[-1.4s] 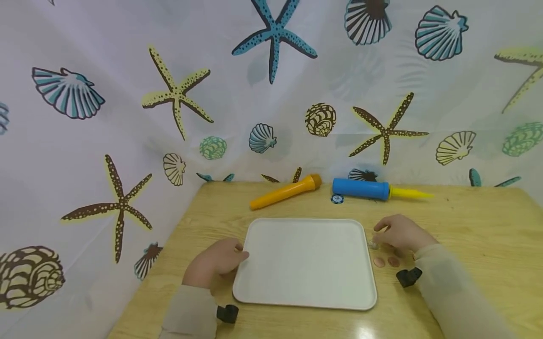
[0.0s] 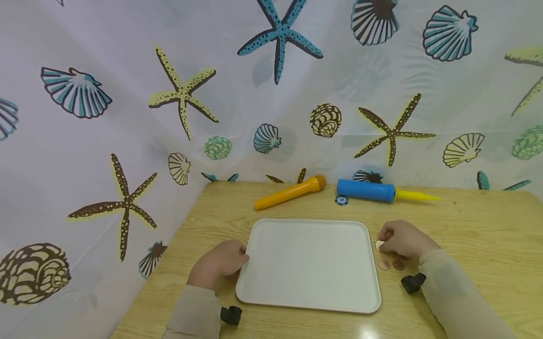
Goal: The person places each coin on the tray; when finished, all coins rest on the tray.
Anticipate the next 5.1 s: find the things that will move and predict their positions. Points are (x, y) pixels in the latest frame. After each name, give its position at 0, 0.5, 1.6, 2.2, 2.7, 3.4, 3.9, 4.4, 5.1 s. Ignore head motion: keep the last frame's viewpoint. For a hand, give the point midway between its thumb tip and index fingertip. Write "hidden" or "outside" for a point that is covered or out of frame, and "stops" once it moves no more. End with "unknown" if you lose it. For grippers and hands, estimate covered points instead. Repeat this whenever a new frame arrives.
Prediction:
silver coin: (379, 245) (377, 233) (354, 230) (341, 237) (332, 239) (319, 243) stops
right hand: (354, 239) (351, 226) (332, 224) (319, 229) (312, 230) (302, 234) (300, 235) (300, 235) (306, 221)

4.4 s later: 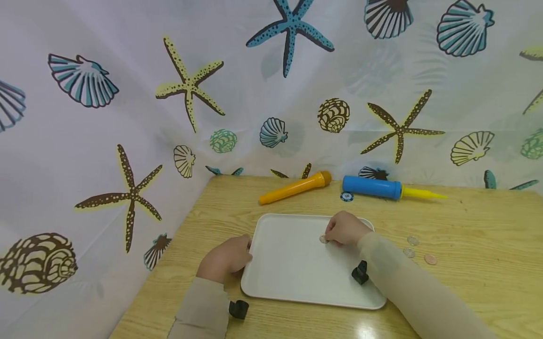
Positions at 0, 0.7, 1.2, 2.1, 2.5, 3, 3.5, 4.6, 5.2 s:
silver coin: (413, 240) (413, 240) (413, 240) (413, 240) (413, 240) (413, 240) (411, 240) (406, 234) (379, 220)
right hand: (305, 231) (311, 217) (329, 209) (364, 215) (376, 223) (379, 230) (383, 234) (378, 226) (353, 215)

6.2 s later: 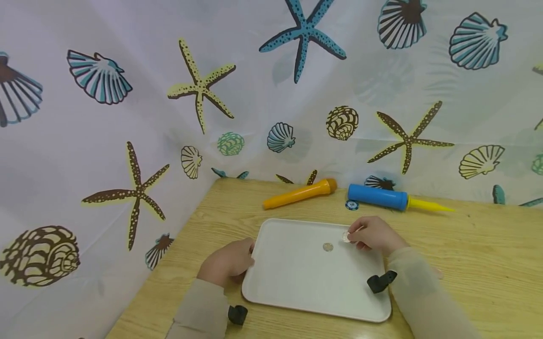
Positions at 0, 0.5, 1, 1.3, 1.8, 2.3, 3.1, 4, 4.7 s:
right hand: (326, 229) (324, 235) (324, 236) (325, 236) (325, 233) (348, 223) (382, 245) (387, 255) (388, 253)

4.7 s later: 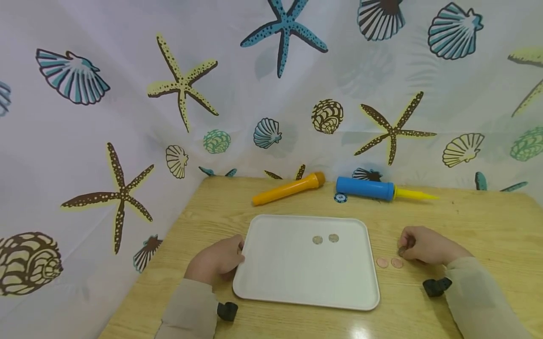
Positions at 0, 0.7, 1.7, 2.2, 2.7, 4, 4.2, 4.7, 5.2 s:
silver coin: (402, 250) (387, 241) (352, 233) (348, 239) stops
right hand: (375, 244) (360, 234) (331, 228) (326, 233) (331, 235) (344, 226) (352, 237) (353, 251) (356, 253)

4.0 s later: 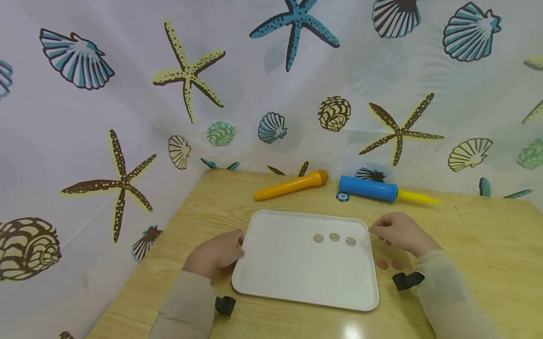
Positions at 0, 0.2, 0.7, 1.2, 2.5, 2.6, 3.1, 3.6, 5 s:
copper coin: (383, 264) (383, 264) (383, 264) (381, 263) (388, 265) (388, 265) (383, 252) (363, 242) (319, 252)
right hand: (346, 225) (353, 237) (354, 250) (356, 253) (359, 252) (358, 252) (355, 242) (338, 233) (300, 244)

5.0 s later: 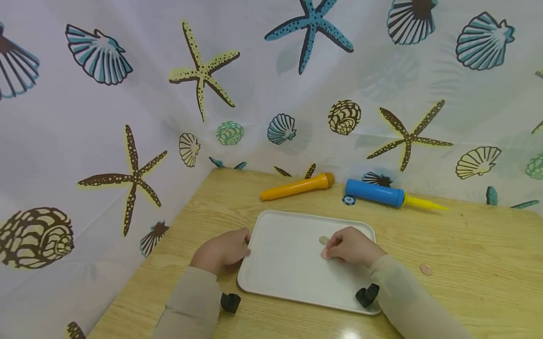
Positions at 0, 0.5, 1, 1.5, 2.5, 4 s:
right hand: (307, 245) (309, 246) (309, 244) (334, 232) (376, 249) (373, 258)

